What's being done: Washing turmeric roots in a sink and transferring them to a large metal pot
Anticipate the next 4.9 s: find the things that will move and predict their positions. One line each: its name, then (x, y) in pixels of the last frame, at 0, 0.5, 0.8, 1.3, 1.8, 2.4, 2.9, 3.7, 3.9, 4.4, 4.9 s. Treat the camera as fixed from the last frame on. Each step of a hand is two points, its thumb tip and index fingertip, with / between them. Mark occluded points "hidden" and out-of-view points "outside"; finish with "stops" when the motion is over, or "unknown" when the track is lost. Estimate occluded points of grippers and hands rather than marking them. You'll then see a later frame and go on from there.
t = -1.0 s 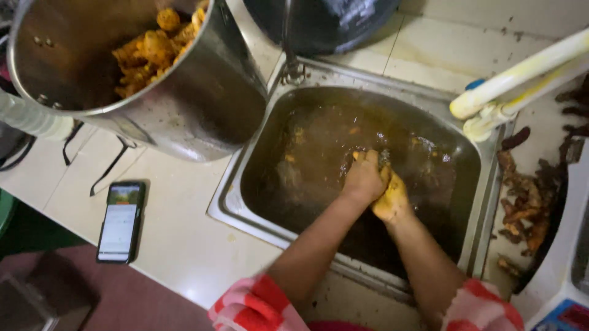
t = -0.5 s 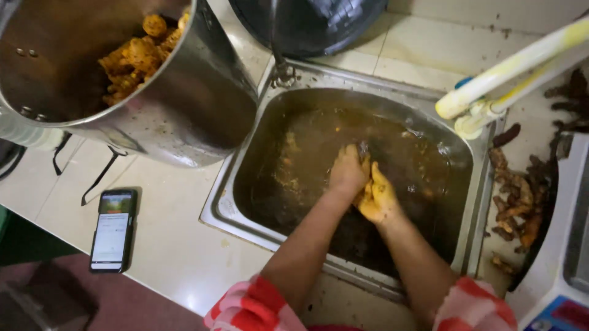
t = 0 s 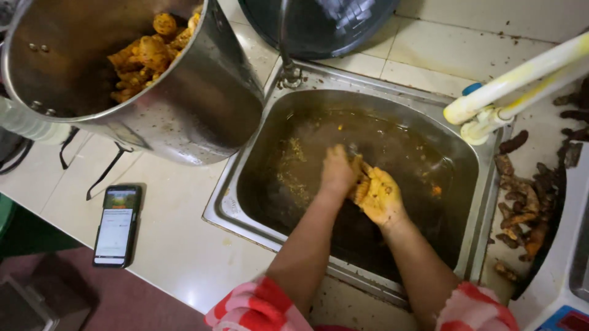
steel wool scrubber: (353, 160) (354, 163) (368, 170) (386, 180) (363, 169) (366, 166) (368, 164) (363, 153) (325, 146) (355, 151) (331, 154)
small bunch of turmeric roots: (362, 188) (378, 186) (378, 187) (378, 189) (378, 191) hidden hidden (360, 188) (359, 182) (359, 196) (359, 180)
left hand: (358, 156)/(340, 148) (356, 150)/(340, 152) (368, 165)/(356, 167) (390, 185)/(377, 180) (372, 170)/(363, 172) (358, 165)/(349, 157) (369, 178)/(364, 169) (364, 156)/(358, 143) (339, 147)/(325, 142) (365, 161)/(354, 151) (346, 156)/(336, 151)
right hand: (375, 167)/(362, 162) (378, 170)/(374, 163) (380, 173)/(376, 161) (382, 165)/(369, 162) (389, 164)/(374, 158) (367, 168)/(361, 152) (366, 164)/(360, 157) (368, 164)/(359, 172) (371, 159)/(356, 178) (365, 168)/(354, 184) (364, 170)/(358, 173)

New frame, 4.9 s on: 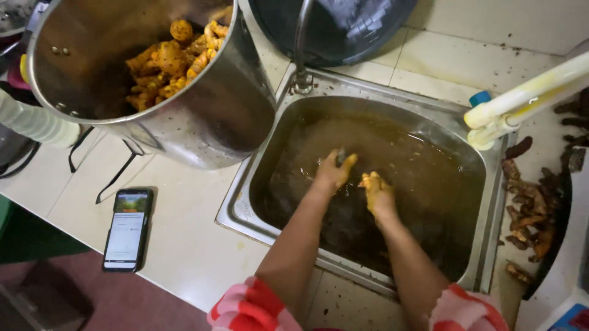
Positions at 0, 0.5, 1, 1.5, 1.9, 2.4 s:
steel wool scrubber: (341, 157) (341, 150) (334, 162) (361, 164) (350, 163) (340, 162)
left hand: (355, 159)/(345, 154) (361, 152)/(350, 146) (346, 165)/(332, 158) (364, 162)/(354, 160) (355, 149)/(348, 154) (346, 169)/(337, 157)
right hand: (372, 173)/(366, 176) (378, 164)/(367, 178) (390, 162)/(376, 177) (380, 163)/(366, 165) (371, 164)/(370, 160) (376, 178)/(371, 174)

